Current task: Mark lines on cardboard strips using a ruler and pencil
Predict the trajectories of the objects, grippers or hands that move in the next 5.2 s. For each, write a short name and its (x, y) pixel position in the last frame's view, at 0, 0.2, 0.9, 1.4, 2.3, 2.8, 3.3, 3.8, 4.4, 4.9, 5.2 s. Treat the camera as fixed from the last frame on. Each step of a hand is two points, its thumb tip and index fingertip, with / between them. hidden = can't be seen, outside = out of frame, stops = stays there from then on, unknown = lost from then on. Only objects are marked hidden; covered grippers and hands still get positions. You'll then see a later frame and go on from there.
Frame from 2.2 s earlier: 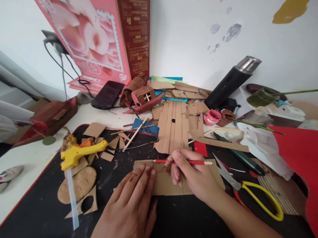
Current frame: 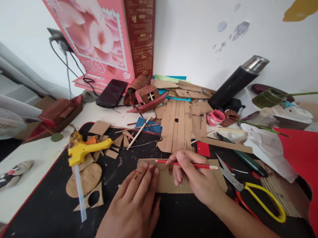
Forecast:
red pencil: (186, 165) (186, 162) (186, 158) (184, 160) (184, 161) (184, 162) (184, 161) (192, 160) (188, 162) stops
right hand: (177, 151)/(167, 165) (178, 149)/(168, 162) (177, 145)/(169, 160) (175, 147)/(168, 161) (174, 149)/(169, 163) (173, 151)/(168, 163) (174, 149)/(169, 162) (182, 146)/(175, 161) (178, 148)/(172, 163) (175, 149)/(171, 164) (174, 149)/(171, 164)

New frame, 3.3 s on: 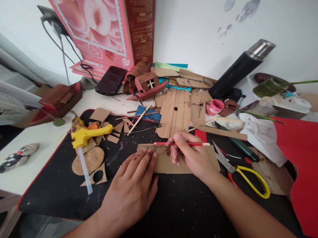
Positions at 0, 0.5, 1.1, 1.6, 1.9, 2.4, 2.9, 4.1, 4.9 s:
red pencil: (181, 144) (189, 143) (186, 145) stops
right hand: (173, 132)/(167, 146) (180, 129)/(174, 145) (176, 132)/(171, 147) (173, 132)/(169, 148) (172, 133)/(170, 148) (173, 132)/(170, 148) (172, 133)/(169, 148) (174, 132)/(170, 148) (175, 134)/(170, 148)

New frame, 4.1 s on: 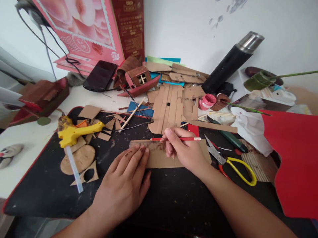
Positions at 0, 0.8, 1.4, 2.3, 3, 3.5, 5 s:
right hand: (165, 128)/(162, 143) (166, 129)/(162, 143) (164, 129)/(162, 144) (163, 129)/(162, 145) (163, 129)/(164, 147) stops

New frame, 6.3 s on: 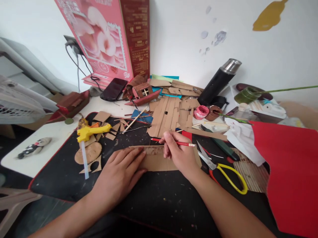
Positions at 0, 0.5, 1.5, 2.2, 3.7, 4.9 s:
red pencil: (172, 142) (179, 139) (175, 139) stops
transparent ruler: (153, 151) (158, 158) (158, 165) stops
rectangular cardboard strip: (162, 159) (165, 151) stops
left hand: (143, 165)/(146, 151) (141, 164)/(149, 155) (143, 184)/(147, 166) (143, 185)/(146, 168) (140, 185)/(146, 167) (140, 185)/(145, 167)
right hand: (165, 130)/(161, 144) (171, 127)/(165, 139) (166, 128)/(163, 141) stops

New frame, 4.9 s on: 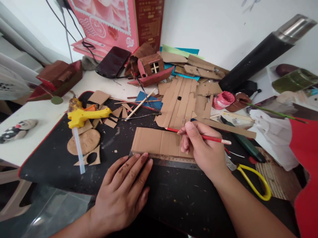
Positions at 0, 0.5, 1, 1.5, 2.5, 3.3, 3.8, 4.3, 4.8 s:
red pencil: (197, 136) (198, 138) (190, 146) (186, 149) (183, 148) stops
right hand: (186, 120)/(180, 135) (186, 123)/(179, 138) (176, 131)/(169, 147) (171, 136)/(169, 152) (168, 135)/(168, 153) stops

